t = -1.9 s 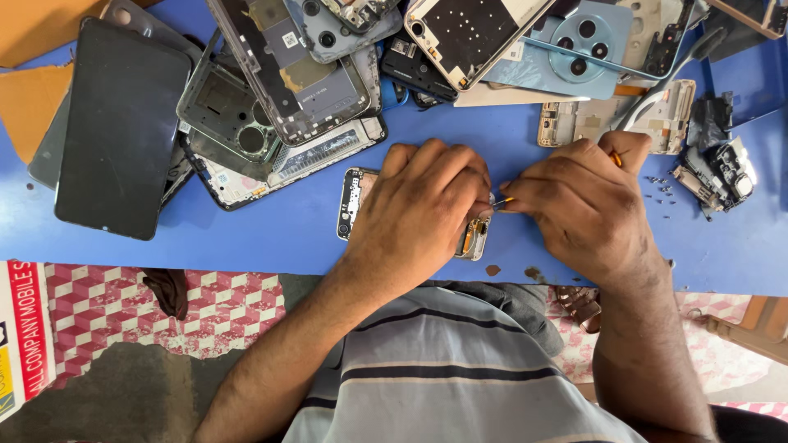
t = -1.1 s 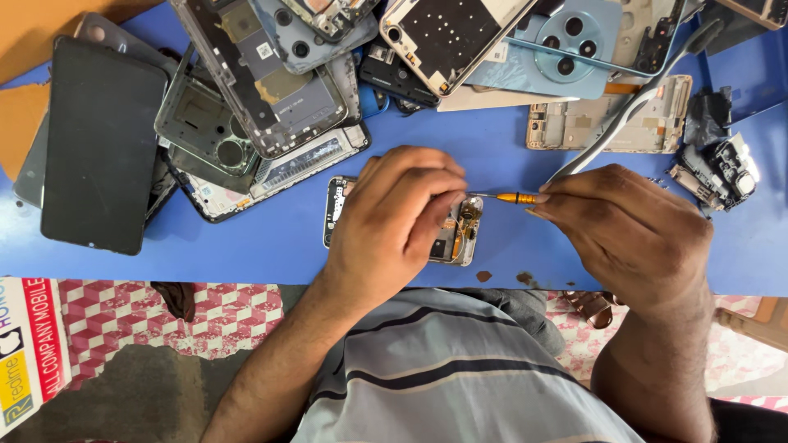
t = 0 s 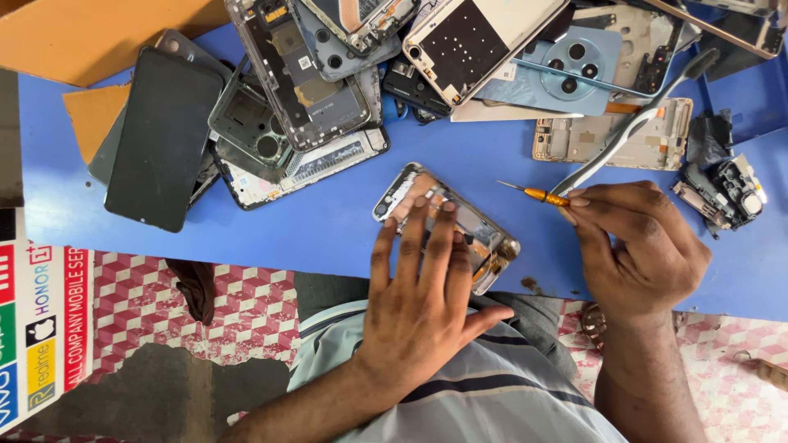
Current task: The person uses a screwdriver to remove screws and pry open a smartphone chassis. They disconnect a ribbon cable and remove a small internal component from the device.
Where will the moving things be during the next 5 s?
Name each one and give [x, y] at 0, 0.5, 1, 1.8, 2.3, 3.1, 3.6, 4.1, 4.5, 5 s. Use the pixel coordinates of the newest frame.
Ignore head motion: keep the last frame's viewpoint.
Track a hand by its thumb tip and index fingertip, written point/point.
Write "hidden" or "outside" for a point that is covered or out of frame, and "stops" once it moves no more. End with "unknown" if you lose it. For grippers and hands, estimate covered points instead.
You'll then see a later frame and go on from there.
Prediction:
opened smartphone chassis with orange ribbon cable: [446, 228] [461, 225] [437, 210] [436, 210] [440, 200] [445, 199] [445, 198] [440, 194] [440, 197] [433, 182]
orange precision screwdriver: [557, 201] [572, 207] [550, 227] [441, 284] [440, 281] [433, 295] [425, 289] [427, 270] [425, 265] [434, 274]
left hand: [499, 317]/[455, 248] [418, 292]/[440, 262] [345, 223]/[349, 193] [376, 252]/[376, 237] [377, 248]/[377, 237] [386, 243]/[378, 235] [381, 250]/[380, 234] [391, 248]/[371, 217] [397, 249]/[374, 180] [400, 255]/[387, 176]
right hand: [568, 196]/[587, 201] [578, 204]/[599, 211] [556, 224]/[576, 223] [445, 280]/[455, 285] [443, 285]/[454, 287] [413, 301]/[425, 286] [411, 296]/[418, 284] [434, 281]/[426, 273] [431, 282]/[427, 265] [436, 286]/[431, 251]

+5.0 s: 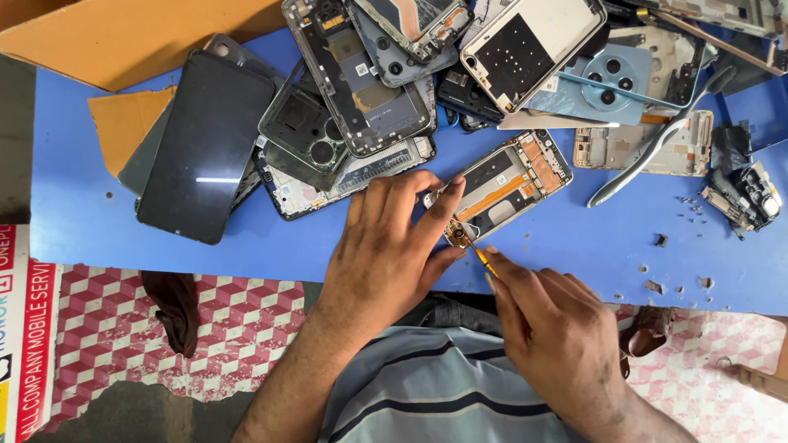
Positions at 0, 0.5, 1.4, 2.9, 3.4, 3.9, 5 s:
opened smartphone chassis with orange ribbon cable: [499, 185] [486, 216] [485, 201] [483, 191] stops
orange precision screwdriver: [494, 273] [528, 278] [543, 251] [549, 238] [541, 242] stops
left hand: [462, 256]/[458, 178] [456, 314]/[448, 240] [474, 282]/[477, 231] [484, 270]/[479, 216] [485, 271]/[478, 218] stops
right hand: [495, 286]/[491, 252] [536, 283]/[533, 276] [551, 260]/[542, 242] [558, 237]/[555, 239] [554, 244]/[543, 233] [552, 249]/[543, 235] [535, 248]/[544, 240]

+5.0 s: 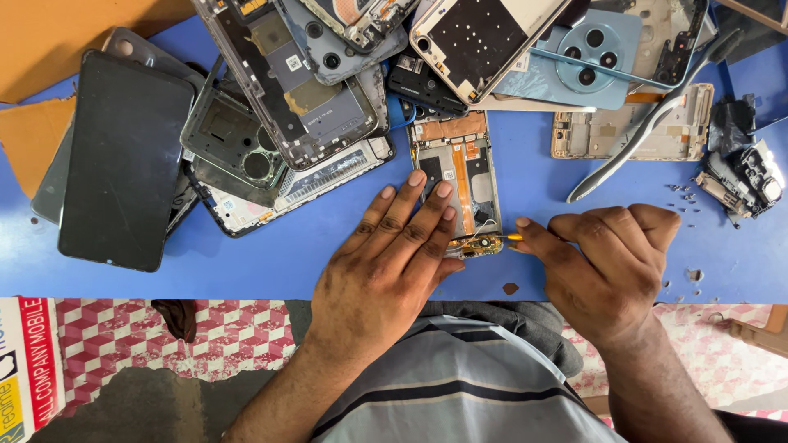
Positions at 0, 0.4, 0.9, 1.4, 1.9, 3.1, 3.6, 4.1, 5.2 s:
right hand: [516, 241]/[526, 234] [531, 232]/[521, 223] [532, 228]/[525, 226] [527, 230]/[522, 227] [526, 227]/[521, 227] [534, 229]/[524, 229] [549, 241]/[532, 236] [520, 244]/[516, 233] [510, 246]/[515, 243]

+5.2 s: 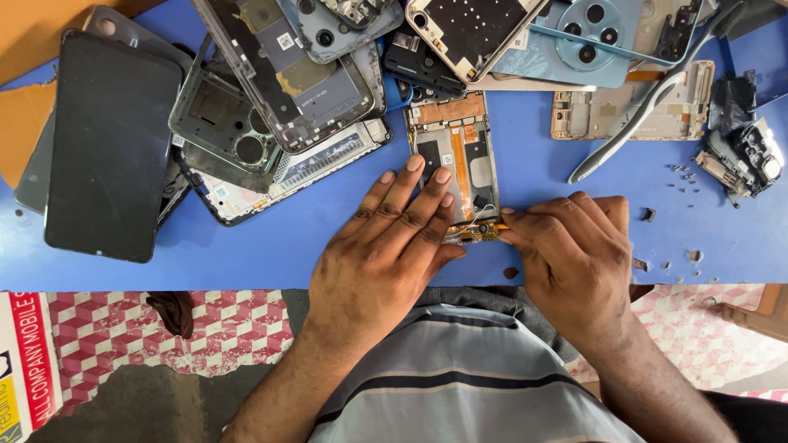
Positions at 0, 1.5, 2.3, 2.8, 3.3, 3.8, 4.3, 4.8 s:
orange precision screwdriver: [508, 226] [509, 228] [513, 226] [503, 243] [539, 241] [526, 227] [516, 230] [500, 238]
right hand: [509, 228]/[514, 224] [504, 233]/[519, 236] [515, 226]/[523, 230] [499, 240]/[513, 239] [546, 243]/[550, 243] [521, 230]/[534, 228] [506, 231]/[520, 228] [497, 234]/[509, 237]

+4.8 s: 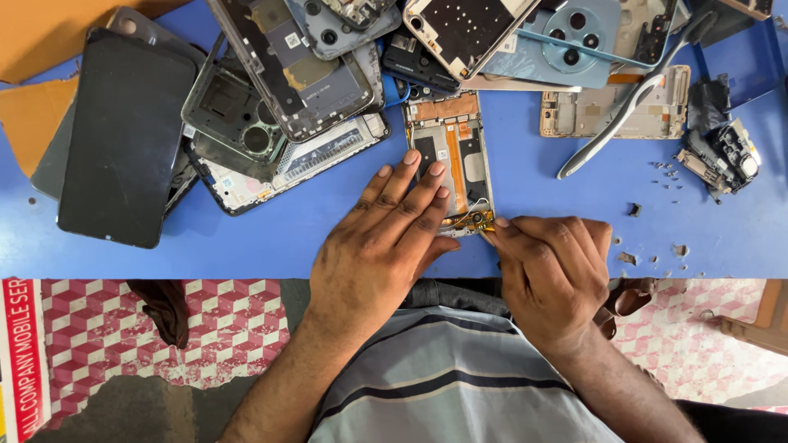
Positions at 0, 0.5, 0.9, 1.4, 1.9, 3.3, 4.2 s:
opened smartphone chassis with orange ribbon cable: [449, 161] [452, 164] [454, 164] [455, 160] [448, 159] [452, 165] [459, 175]
left hand: [458, 246]/[446, 195] [435, 239]/[420, 227] [435, 228]/[425, 223] [446, 234]/[421, 223] [429, 214]/[413, 219] [432, 215]/[421, 217] [443, 253]/[439, 207]
right hand: [490, 227]/[500, 228] [489, 231]/[501, 234] [496, 235]/[503, 240] [490, 233]/[503, 241] [493, 233]/[505, 230] [493, 232]/[508, 241] [477, 242]/[489, 244]

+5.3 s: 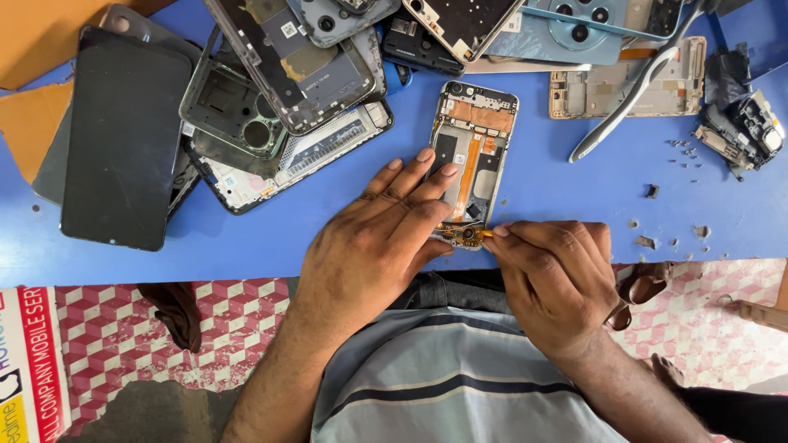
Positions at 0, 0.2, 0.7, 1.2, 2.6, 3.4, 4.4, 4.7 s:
opened smartphone chassis with orange ribbon cable: [469, 164] [470, 164] [471, 165] [465, 165] [466, 163] [468, 164] [475, 163] [478, 145]
orange precision screwdriver: [492, 234] [493, 235] [486, 245] [469, 252] [477, 253] [475, 252] [461, 248] [499, 230]
left hand: [450, 250]/[442, 212] [453, 250]/[445, 210] [453, 249]/[446, 206] [450, 249]/[444, 199] [444, 246]/[443, 178] [441, 244]/[442, 179] [447, 252]/[446, 183] [439, 223]/[466, 196]
right hand: [489, 237]/[500, 238] [487, 239]/[500, 238] [495, 253]/[494, 236] [473, 256]/[484, 250] [476, 256]/[492, 258] [473, 257]/[496, 261] [466, 262]/[472, 262] [503, 250]/[515, 253]

